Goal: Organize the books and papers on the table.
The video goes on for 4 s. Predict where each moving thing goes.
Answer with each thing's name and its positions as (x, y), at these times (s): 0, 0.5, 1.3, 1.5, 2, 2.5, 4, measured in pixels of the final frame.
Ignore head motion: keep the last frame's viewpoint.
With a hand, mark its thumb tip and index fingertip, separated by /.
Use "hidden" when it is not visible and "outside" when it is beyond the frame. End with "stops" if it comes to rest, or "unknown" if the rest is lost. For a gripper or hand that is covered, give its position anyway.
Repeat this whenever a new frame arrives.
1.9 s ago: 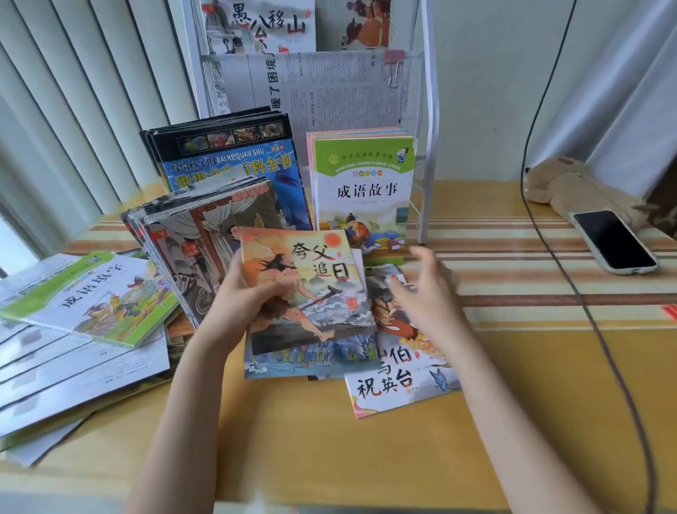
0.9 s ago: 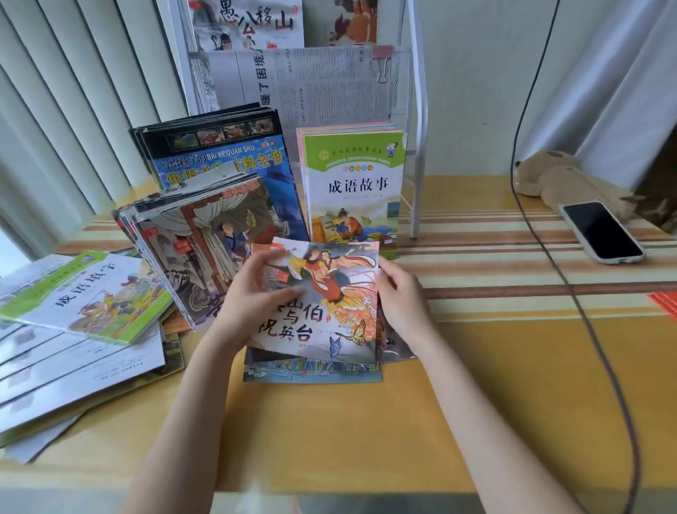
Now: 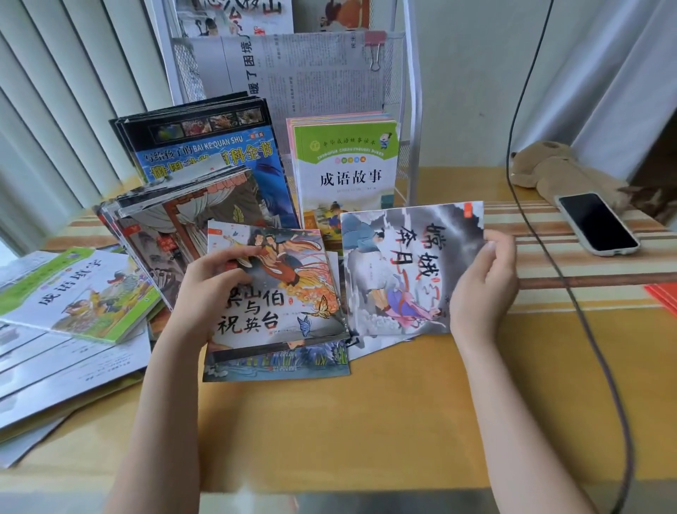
Butterfly Lovers picture book: (273, 289) (286, 242) (294, 256) (295, 256) hidden hidden hidden
grey Chang'e picture book: (410, 270) (296, 323) (286, 329) (286, 331) (292, 355) (304, 395) hidden
Mulan picture book: (370, 343) (370, 343) (390, 301) (398, 270) (287, 282) (315, 325) (314, 224)
green Three Monks picture book: hidden hidden hidden (373, 329) (373, 329) (388, 297) (329, 295)
left hand: (250, 278)/(264, 249) (281, 281)/(281, 254) (258, 284)/(258, 236) (259, 284)/(261, 238) (261, 248)/(285, 253) (279, 292)/(281, 260) (313, 266)/(263, 204)
right hand: (494, 247)/(480, 240) (336, 227)/(332, 217) (400, 269)/(392, 260) (432, 221)/(418, 214) (286, 266)/(280, 265) (384, 260)/(401, 259) (364, 253)/(392, 241)

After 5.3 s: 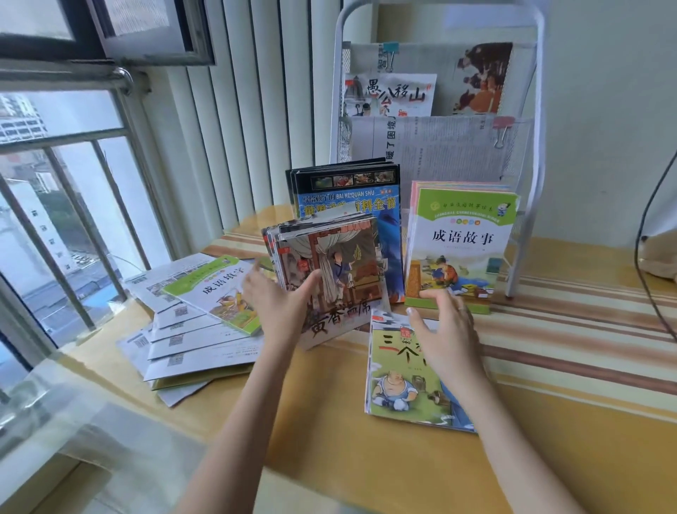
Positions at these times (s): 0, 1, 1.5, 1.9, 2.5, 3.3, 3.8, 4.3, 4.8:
Huang Xiang picture book stack: (333, 276) (436, 354) (447, 361) stops
green idiom crossword book: (222, 291) (222, 291) (222, 291) (235, 289) (360, 238) (456, 245) stops
Nezha picture book bundle with white backs: (190, 334) (190, 334) (190, 334) (190, 334) (190, 334) (210, 307) (217, 320) (221, 330) (252, 325)
left hand: (321, 270)/(267, 261) (418, 325)/(394, 303) (298, 307)/(268, 281) (259, 316)/(254, 315) (347, 333)/(361, 315) (225, 299)/(196, 287) (195, 303)/(201, 317) (185, 321)/(170, 306) (219, 302)/(235, 315)
right hand: (410, 308)/(420, 295) (475, 345)/(485, 315) (375, 335)/(362, 316) (312, 318)/(302, 314) (400, 244)/(389, 228) (353, 273)/(348, 268) (264, 292)/(264, 286) (241, 302)/(242, 306) (287, 315)/(271, 305)

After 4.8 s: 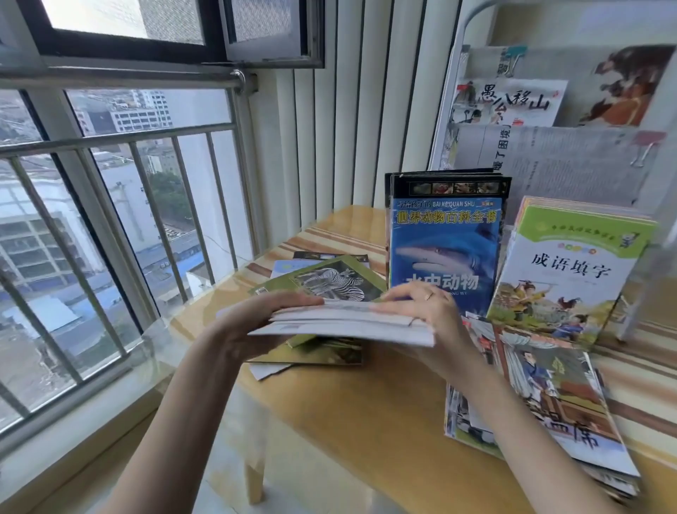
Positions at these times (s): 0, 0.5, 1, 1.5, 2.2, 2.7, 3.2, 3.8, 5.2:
Huang Xiang picture book stack: (545, 392) (545, 392) (545, 392) (545, 392) (545, 392) (579, 470) (652, 502) (626, 484) (626, 484)
Nezha picture book bundle with white backs: (344, 321) (535, 264) (592, 272) (598, 296) (542, 387) (562, 402) (635, 431) (611, 407) (611, 407)
land animals book with camel cover and zebra back: (328, 284) (328, 284) (328, 284) (328, 284) (328, 284) (328, 284) (328, 284) (330, 292) (371, 332)
blue idiom chain book: (291, 267) (291, 267) (291, 267) (291, 267) (291, 267) (291, 267) (291, 267) (291, 267) (305, 286)
left hand: (317, 293)/(325, 308) (454, 276)/(429, 279) (500, 262)/(506, 250) (566, 328)/(532, 291) (511, 348)/(471, 315) (530, 359)/(494, 315) (611, 386)/(560, 351) (348, 311)/(309, 286) (314, 340)/(306, 298)
right hand: (377, 318)/(366, 305) (533, 288)/(548, 282) (634, 277)/(649, 258) (654, 314)/(647, 291) (582, 362)/(609, 358) (596, 404)/(627, 359) (648, 407)/(673, 374) (417, 353)/(402, 340) (408, 343)/(391, 320)

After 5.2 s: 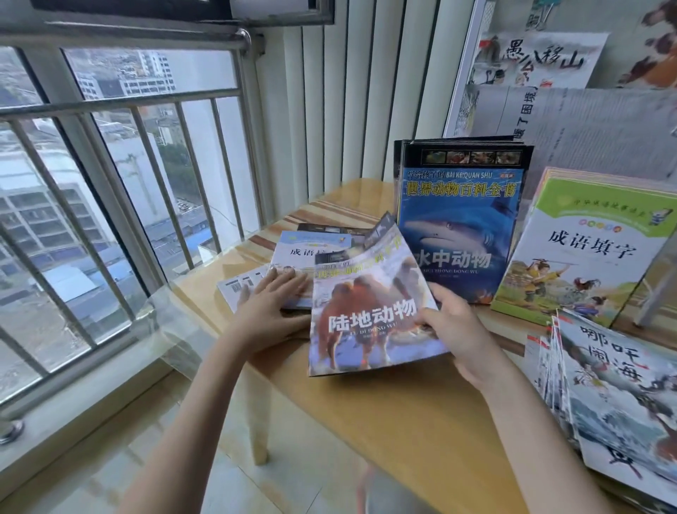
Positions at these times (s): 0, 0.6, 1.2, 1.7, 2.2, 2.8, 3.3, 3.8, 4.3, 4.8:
land animals book with camel cover and zebra back: (370, 307) (350, 304) (311, 283) (331, 232) (362, 198) (298, 303) (425, 268) (461, 215) (443, 231) (443, 231)
green-backed animal book bundle: (344, 324) (344, 324) (344, 324) (314, 241) (314, 224) (299, 170) (372, 192) (513, 106) hidden hidden
blue idiom chain book: (307, 260) (234, 236) (234, 236) (255, 233) (302, 279) (311, 276) (328, 272) (328, 272) (328, 272) (303, 272)
left hand: (314, 314)/(308, 272) (211, 260)/(207, 259) (219, 259)/(221, 262) (233, 259)/(234, 250) (299, 310)/(301, 310) (274, 274)/(270, 281) (396, 249)/(376, 228) (431, 220)/(412, 199) (367, 238)/(335, 224) (293, 273)/(278, 262)
right hand: (411, 320)/(394, 296) (398, 312)/(378, 291) (296, 337)/(313, 279) (356, 267)/(348, 242) (379, 271)/(381, 240) (361, 296)/(382, 251) (478, 244)/(481, 232) (502, 231)/(525, 222) (458, 283)/(454, 272) (321, 304)/(337, 272)

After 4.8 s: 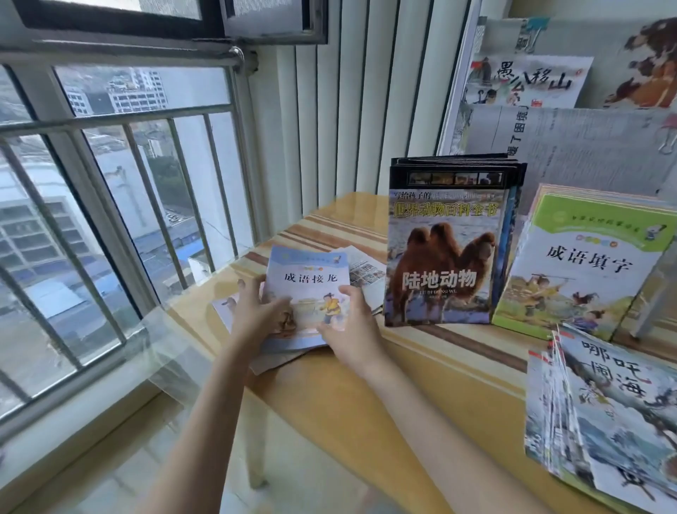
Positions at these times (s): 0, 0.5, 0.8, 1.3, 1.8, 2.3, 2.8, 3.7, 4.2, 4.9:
blue idiom chain book: (307, 297) (475, 223) (634, 258) (585, 276) (580, 275) (571, 276) (558, 280) stops
Houyi picture book bundle with white backs: (360, 278) (360, 278) (360, 278) (360, 278) (360, 278) (360, 278) (360, 278) (314, 303) (296, 307) (311, 286)
left hand: (291, 291)/(276, 280) (390, 248)/(386, 211) (531, 260)/(540, 233) (516, 275)/(508, 270) (523, 274)/(512, 269) (521, 279)/(510, 273) (442, 276)/(430, 280) (231, 289)/(236, 279) (280, 292)/(239, 271) (267, 277)/(288, 283)
right hand: (321, 323)/(336, 290) (488, 252)/(486, 264) (633, 282)/(641, 298) (589, 335)/(588, 353) (589, 345)/(603, 372) (588, 343)/(592, 366) (504, 327)/(508, 346) (344, 254)/(379, 251) (304, 274)/(337, 266) (333, 287)/(339, 274)

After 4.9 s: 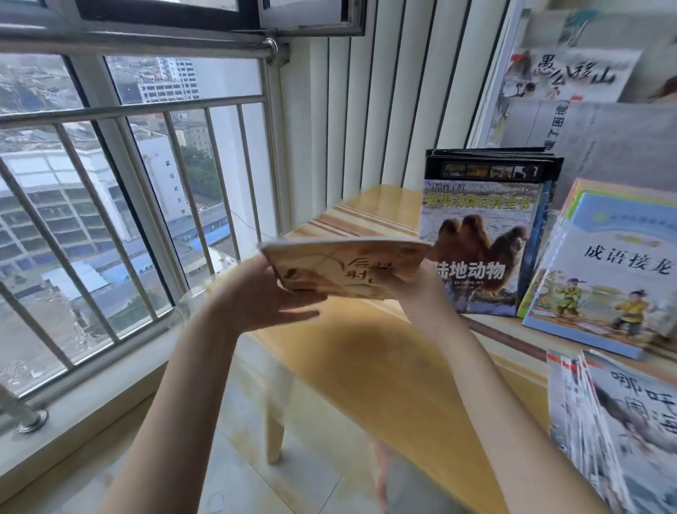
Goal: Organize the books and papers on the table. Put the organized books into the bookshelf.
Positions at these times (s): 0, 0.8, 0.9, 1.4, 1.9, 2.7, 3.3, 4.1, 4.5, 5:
land animals book with camel cover and zebra back: (484, 235) (484, 235) (484, 235) (484, 235) (471, 237) (386, 314) (340, 309) (338, 303) stops
blue idiom chain book: (611, 273) (611, 273) (611, 273) (611, 273) (596, 274) (608, 269) (592, 200) (438, 364) stops
Houyi picture book bundle with white backs: (347, 268) outside outside outside outside stops
animal book stack with blue shark cover: (545, 217) (545, 217) (545, 217) (545, 217) (531, 236) (429, 348) (383, 328) (377, 327) hidden hidden
white metal mesh book rack: (592, 138) (592, 138) (592, 138) (592, 138) (592, 138) (592, 138) (592, 138) (592, 138) (584, 150) (594, 167)
left hand: (308, 257)/(326, 263) (670, 391)/(632, 373) (662, 403)/(603, 343) (610, 347)/(552, 308) (467, 246)/(409, 227) (388, 302)/(356, 305) (338, 297)/(296, 302) (364, 238)/(334, 199) (500, 191)/(470, 199) (468, 201)/(447, 197)
right hand: (369, 269)/(376, 257) outside outside outside (642, 275)/outside (622, 264)/(606, 289) (615, 198)/(591, 219) (546, 288)/(613, 250) outside outside

